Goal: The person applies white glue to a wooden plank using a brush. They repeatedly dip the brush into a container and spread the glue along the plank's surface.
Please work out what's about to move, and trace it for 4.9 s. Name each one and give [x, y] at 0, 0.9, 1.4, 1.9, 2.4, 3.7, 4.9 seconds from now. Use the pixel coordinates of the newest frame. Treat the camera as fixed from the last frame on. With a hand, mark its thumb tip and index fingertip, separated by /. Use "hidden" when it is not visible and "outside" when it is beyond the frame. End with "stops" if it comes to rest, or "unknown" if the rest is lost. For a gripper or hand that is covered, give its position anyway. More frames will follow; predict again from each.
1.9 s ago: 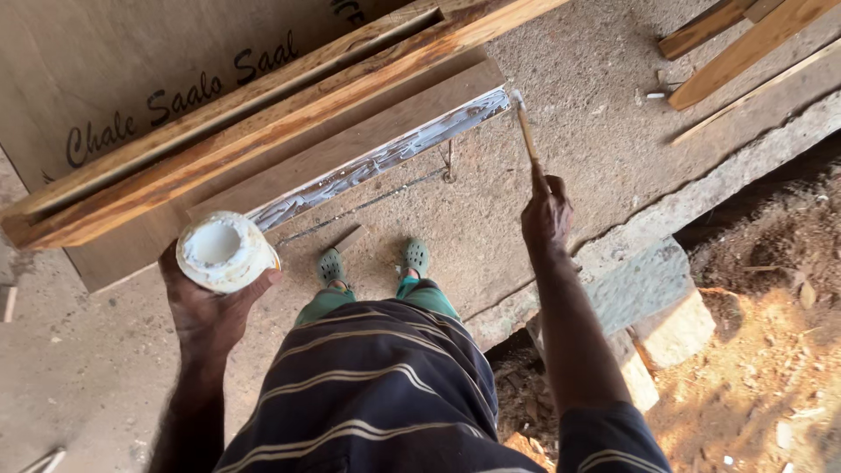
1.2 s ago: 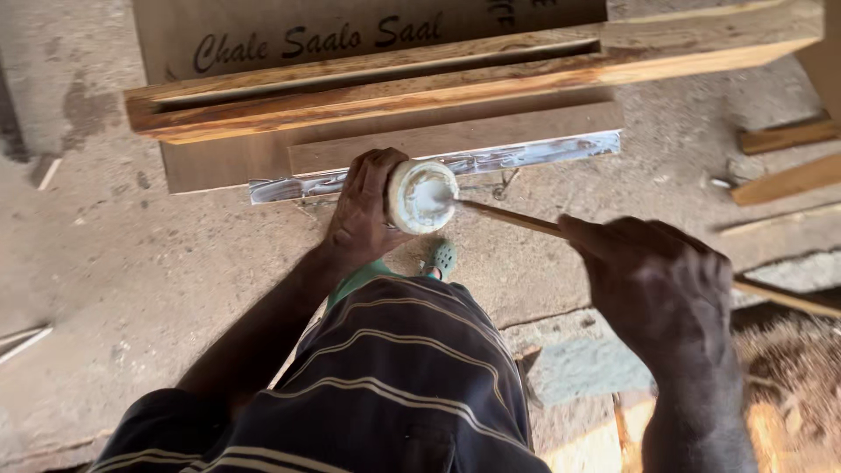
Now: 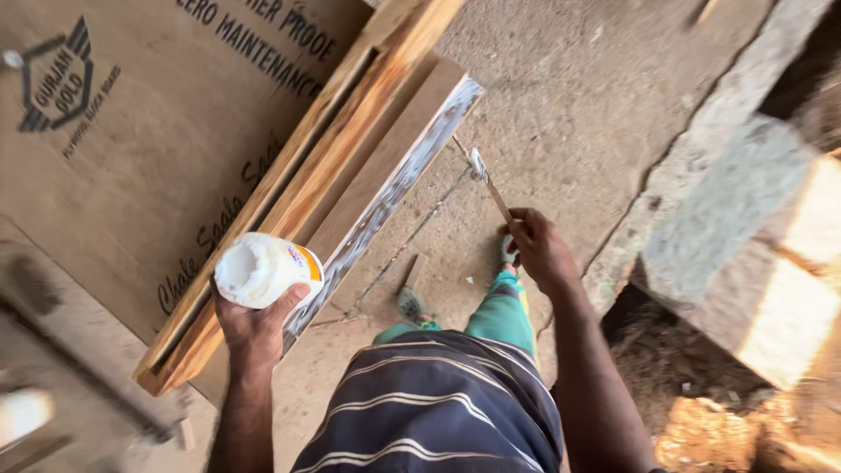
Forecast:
white plastic glue jar: [267, 272] [372, 225] [371, 238] [358, 250] [333, 253] [295, 280] [331, 271]
long wooden glue brush stick: [516, 234] [517, 165] [523, 168] [523, 170] [520, 196] [480, 211] [511, 195]
left hand: [306, 287]/[267, 251] [406, 244]/[356, 200] [406, 256]/[361, 214] [392, 267]/[351, 232] [367, 271]/[323, 234] [330, 298]/[284, 264] [369, 296]/[308, 255]
right hand: [515, 225]/[510, 219] [500, 147]/[490, 138] [499, 146]/[487, 140] [506, 152]/[495, 145] [500, 177]/[488, 171] [479, 190]/[462, 194] [500, 196]/[481, 186]

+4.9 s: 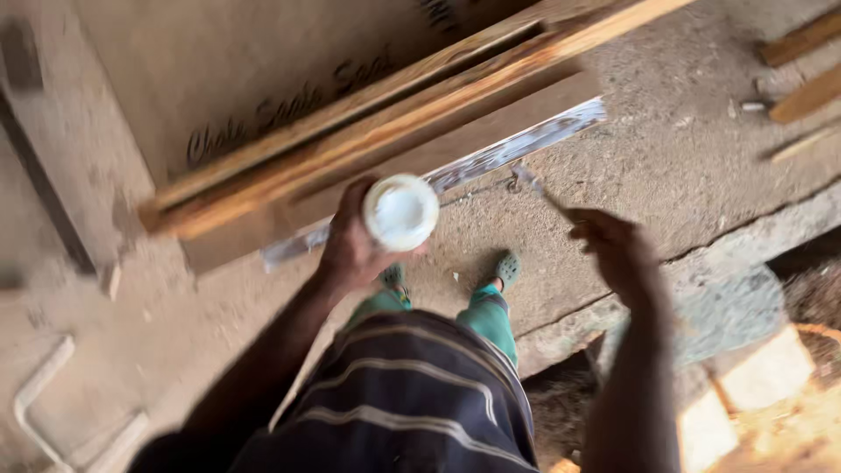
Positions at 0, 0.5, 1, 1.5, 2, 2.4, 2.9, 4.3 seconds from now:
white plastic glue jar: [401, 213] [421, 226] [393, 205] [367, 210] [362, 212] [364, 211] [366, 205] [296, 219]
long wooden glue brush stick: [591, 233] [617, 268] [577, 279] [538, 243] [551, 244] [549, 252] [532, 253] [522, 254]
left hand: [423, 255]/[388, 186] [436, 260]/[399, 188] [416, 246]/[383, 176] [391, 243]/[371, 193] [387, 244]/[367, 190] [389, 242]/[373, 192] [386, 239]/[360, 183] [322, 254]/[295, 197]
right hand: [582, 228]/[567, 210] [501, 234]/[486, 231] [558, 263]/[549, 249] [523, 210]/[514, 200] [536, 208]/[526, 198] [539, 209]/[528, 200] [519, 219]/[510, 212] [511, 221]/[509, 206]

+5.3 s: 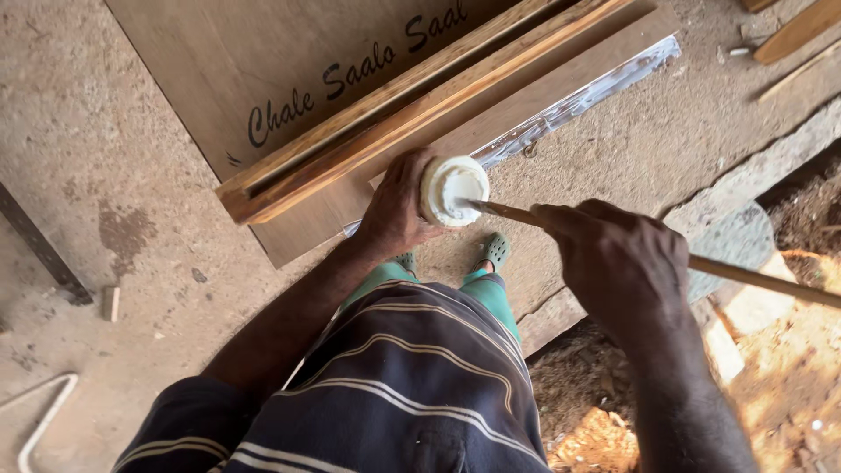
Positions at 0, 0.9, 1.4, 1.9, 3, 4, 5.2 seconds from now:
white plastic glue jar: [455, 192] [407, 184] [418, 201] [403, 206] [408, 202] [390, 202] [371, 207]
long wooden glue brush stick: [650, 252] [553, 227] [580, 212] [570, 209] [544, 238] [518, 237] [517, 227]
left hand: [456, 231]/[435, 150] [427, 217]/[406, 155] [438, 227]/[419, 168] [423, 233]/[399, 173] [428, 232]/[408, 177] [411, 230]/[388, 177] [392, 237]/[369, 183]
right hand: [559, 222]/[539, 213] [533, 188]/[525, 181] [571, 166]/[563, 160] [560, 170]/[553, 163] [523, 192]/[517, 184] [511, 212]/[499, 206] [500, 214]/[492, 204]

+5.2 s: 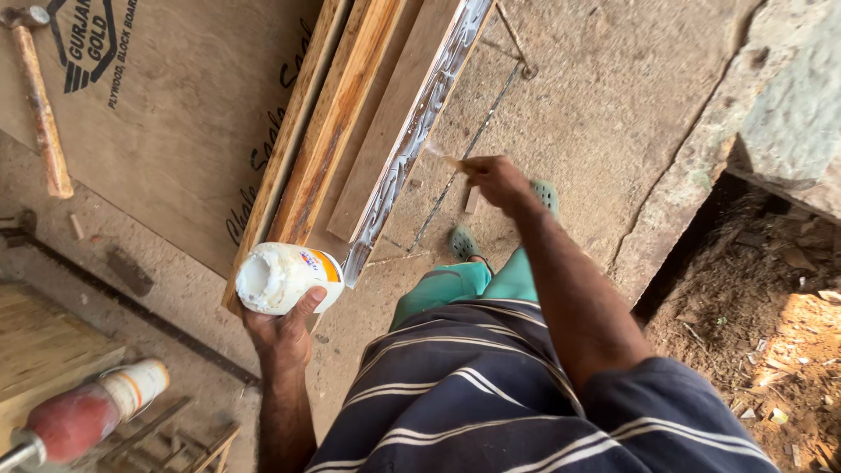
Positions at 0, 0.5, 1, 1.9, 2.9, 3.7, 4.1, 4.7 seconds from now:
white plastic glue jar: [288, 279] [260, 293] [282, 295] [294, 300] [204, 329] [214, 331] [217, 329] [308, 304]
long wooden glue brush stick: [502, 183] [505, 159] [481, 198] [374, 353] [452, 306] [458, 288] [452, 291] [425, 353]
left hand: [320, 292]/[279, 258] [291, 310]/[243, 279] [324, 307]/[283, 275] [327, 325]/[255, 283] [240, 341]/[184, 310] [247, 348]/[194, 312] [250, 346]/[196, 310] [338, 333]/[279, 286]
right hand: [475, 182]/[465, 175] [478, 146]/[469, 139] [451, 187]/[446, 179] [317, 330]/[312, 319] [420, 292]/[414, 283] [415, 267]/[409, 260] [409, 274]/[404, 269] [360, 338]/[346, 326]

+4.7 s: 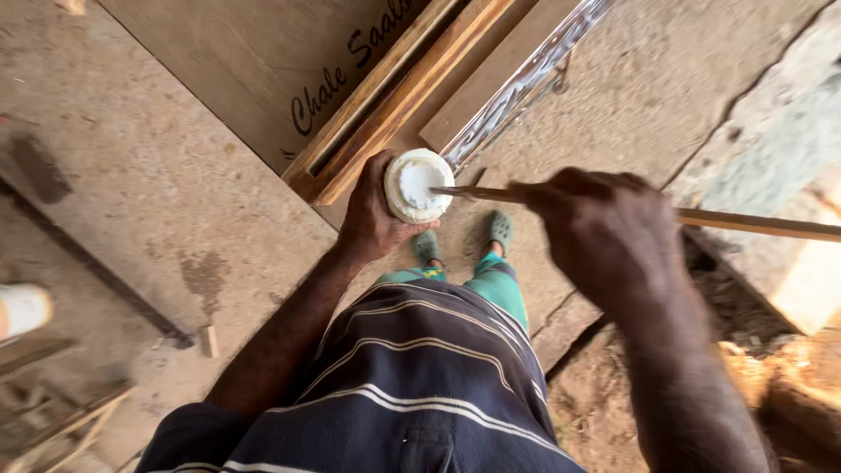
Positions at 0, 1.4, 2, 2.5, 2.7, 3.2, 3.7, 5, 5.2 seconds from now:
white plastic glue jar: [419, 187] [335, 162] [335, 172] [335, 166] [321, 171] [339, 150] [373, 110] [381, 106] [381, 105]
long wooden glue brush stick: [637, 212] [508, 239] [527, 219] [515, 219] [532, 220] [530, 173] [469, 167] [476, 197] [470, 205]
left hand: [437, 228]/[398, 156] [361, 191]/[327, 131] [360, 198]/[329, 142] [359, 194]/[328, 137] [349, 194]/[314, 137] [355, 176]/[318, 120] [412, 142]/[360, 86] [405, 142]/[341, 84] [397, 140]/[337, 85]
right hand: [547, 196]/[518, 189] [479, 207]/[474, 198] [497, 181]/[488, 176] [486, 185]/[477, 178] [504, 177]/[496, 171] [514, 183]/[507, 171] [468, 181]/[463, 149] [475, 205]/[472, 175] [462, 215]/[459, 189]

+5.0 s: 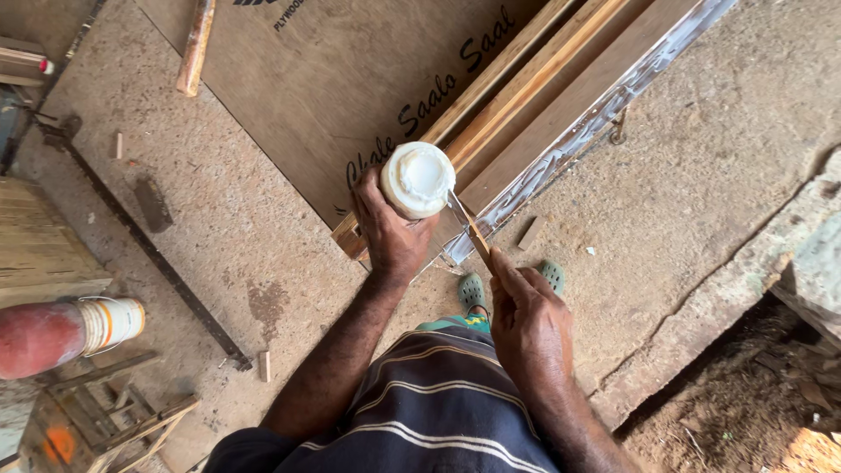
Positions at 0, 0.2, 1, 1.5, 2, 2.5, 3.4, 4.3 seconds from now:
white plastic glue jar: [418, 180] [418, 179] [357, 236] [371, 239] [380, 247] [385, 250] [380, 245] [319, 306]
long wooden glue brush stick: [499, 272] [494, 278] [564, 260] [569, 265] [553, 262] [551, 239] [551, 259] [545, 251]
left hand: [440, 210]/[382, 165] [433, 208]/[378, 165] [385, 251]/[330, 222] [398, 255]/[344, 232] [408, 260]/[351, 235] [412, 263]/[355, 239] [411, 258]/[354, 237] [349, 313]/[293, 305]
right hand: [497, 279]/[497, 250] [485, 287]/[484, 262] [555, 235]/[552, 227] [556, 233]/[550, 232] [546, 227]/[526, 229] [535, 217]/[529, 231] [541, 242]/[530, 232] [541, 242]/[535, 252]

